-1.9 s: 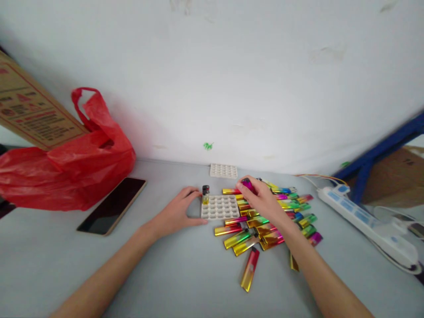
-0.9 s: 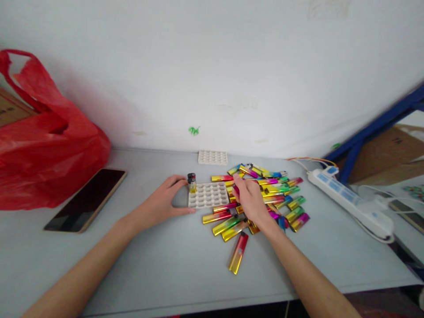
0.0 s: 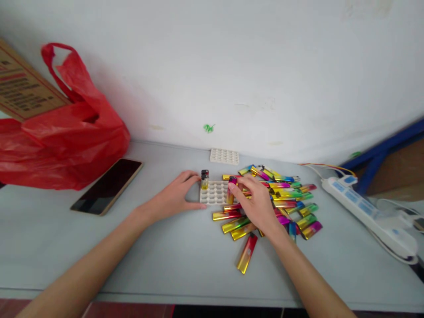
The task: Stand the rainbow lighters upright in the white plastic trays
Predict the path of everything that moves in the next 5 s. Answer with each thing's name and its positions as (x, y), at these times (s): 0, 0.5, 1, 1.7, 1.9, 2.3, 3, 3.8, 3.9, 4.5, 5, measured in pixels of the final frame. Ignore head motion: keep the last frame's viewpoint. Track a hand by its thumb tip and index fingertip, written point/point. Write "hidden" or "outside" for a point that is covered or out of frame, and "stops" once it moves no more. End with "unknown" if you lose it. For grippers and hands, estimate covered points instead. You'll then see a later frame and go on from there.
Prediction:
purple and gold lighter: (231, 189) (207, 189) (205, 184) stops
red and gold lighter: (226, 215) (226, 215) (226, 215) (223, 217) (224, 218) (236, 187) (243, 190) (245, 192) (245, 191) (223, 192) (207, 191)
right hand: (230, 183)/(232, 191) (209, 189)/(208, 190) (228, 194)/(226, 195) (224, 219)/(227, 216) (224, 223)/(226, 219) (237, 187)/(231, 185) (230, 184)/(242, 201) (234, 186)/(242, 201) (234, 184)/(238, 196) (222, 187)/(223, 195) (203, 194)/(210, 193)

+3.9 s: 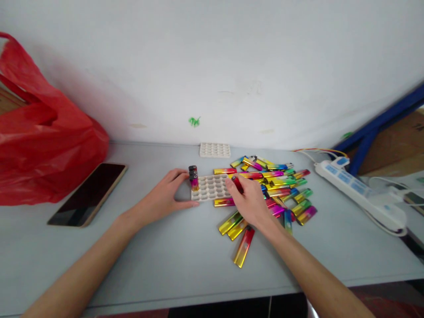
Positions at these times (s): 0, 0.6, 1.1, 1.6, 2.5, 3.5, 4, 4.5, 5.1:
red and gold lighter: (237, 185) (212, 188) (196, 189) (193, 188) stops
green and gold lighter: hidden hidden hidden (249, 186) (242, 186) (240, 187) (241, 186) (209, 200) (195, 199)
left hand: (199, 205)/(194, 180) (200, 204)/(195, 181) (200, 202)/(196, 182) (199, 204)/(193, 183) (199, 204)/(193, 182) (200, 205)/(194, 182) (199, 201)/(194, 178) (199, 193)/(196, 179) (197, 211)/(196, 178)
right hand: (225, 178)/(230, 191) (211, 183)/(214, 191) (193, 192)/(201, 190) (242, 185)/(243, 186) (235, 182)/(231, 180) (227, 181)/(236, 195) (228, 179)/(234, 192) (210, 199)/(211, 203) (200, 199)/(198, 198)

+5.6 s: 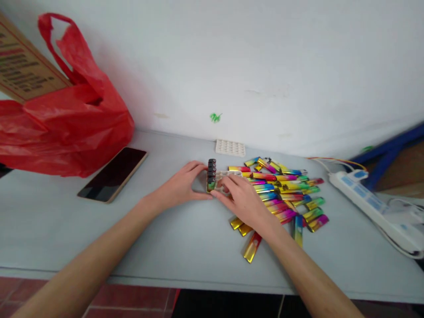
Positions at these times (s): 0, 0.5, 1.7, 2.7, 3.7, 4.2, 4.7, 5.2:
white plastic tray: (223, 181) (224, 182) (223, 187) stops
purple and gold lighter: hidden (260, 178) (264, 177) (256, 182) (223, 171) (222, 171) (224, 170) (220, 169)
right hand: (213, 191)/(219, 190) (253, 178)/(249, 175) (254, 167)/(256, 181) (245, 175)/(253, 192) (220, 168)/(228, 177) (217, 171)/(222, 173) (219, 168)/(226, 175) (219, 178)/(219, 170)

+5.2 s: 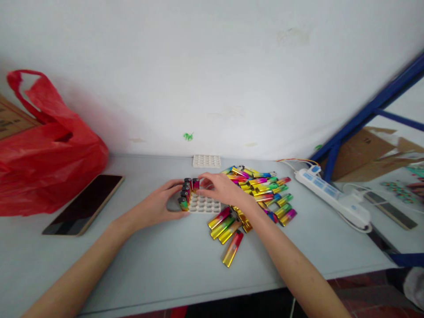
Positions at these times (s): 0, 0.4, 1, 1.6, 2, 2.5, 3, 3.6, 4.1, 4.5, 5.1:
silver and gold lighter: hidden (252, 167) (250, 158) (220, 188) (218, 188) (216, 191) (207, 193) (198, 192) stops
red and gold lighter: (233, 249) (233, 249) (233, 249) (233, 249) (233, 249) (233, 249) (233, 249) (233, 249) (233, 249) (232, 254) (239, 200)
right hand: (196, 193)/(196, 185) (250, 166)/(248, 163) (245, 153)/(247, 155) (208, 186)/(223, 197) (207, 186)/(220, 198) (207, 189)/(216, 199) (203, 189)/(210, 199) (198, 195)/(202, 194) (219, 204)/(218, 206) (246, 249)/(233, 247) (234, 180)/(233, 192)

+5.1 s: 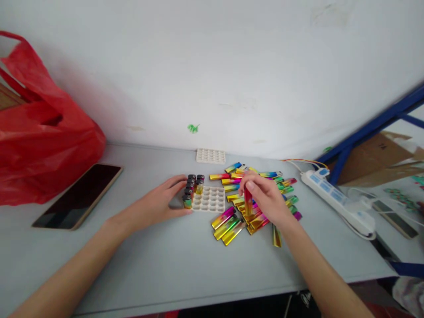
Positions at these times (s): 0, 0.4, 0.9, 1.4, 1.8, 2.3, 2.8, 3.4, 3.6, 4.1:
red and gold lighter: (248, 201) (229, 188) (226, 187) (239, 186) (239, 186) (228, 185) (212, 190) (199, 191) stops
red and gold lighter: hidden hidden hidden hidden hidden hidden hidden hidden (233, 180) (241, 176)
right hand: (246, 181)/(241, 192) (224, 179)/(222, 187) (227, 175)/(219, 180) (235, 174)/(240, 195) (237, 172)/(239, 195) (225, 179)/(221, 185) (211, 182)/(215, 196) (194, 196)/(203, 195) (233, 175)/(230, 175) (244, 179)/(241, 175)

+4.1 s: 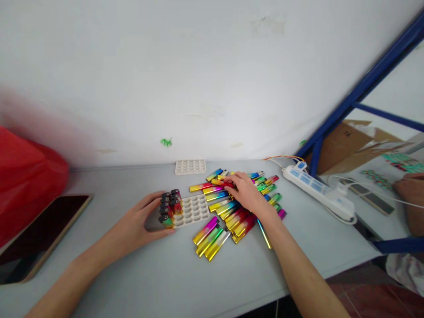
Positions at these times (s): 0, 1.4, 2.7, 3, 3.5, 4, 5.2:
white plastic tray: (190, 210) (191, 213) (189, 212) (189, 212) (188, 218) (185, 219) (191, 210)
red and gold lighter: (223, 183) (205, 196) (209, 207) (205, 202) (187, 212) (185, 211) (179, 214)
right hand: (226, 186)/(223, 182) (191, 199)/(200, 208) (196, 207)/(206, 217) (195, 203)/(199, 210) (185, 212)/(188, 218) (178, 216)/(183, 214) (244, 170)/(243, 165)

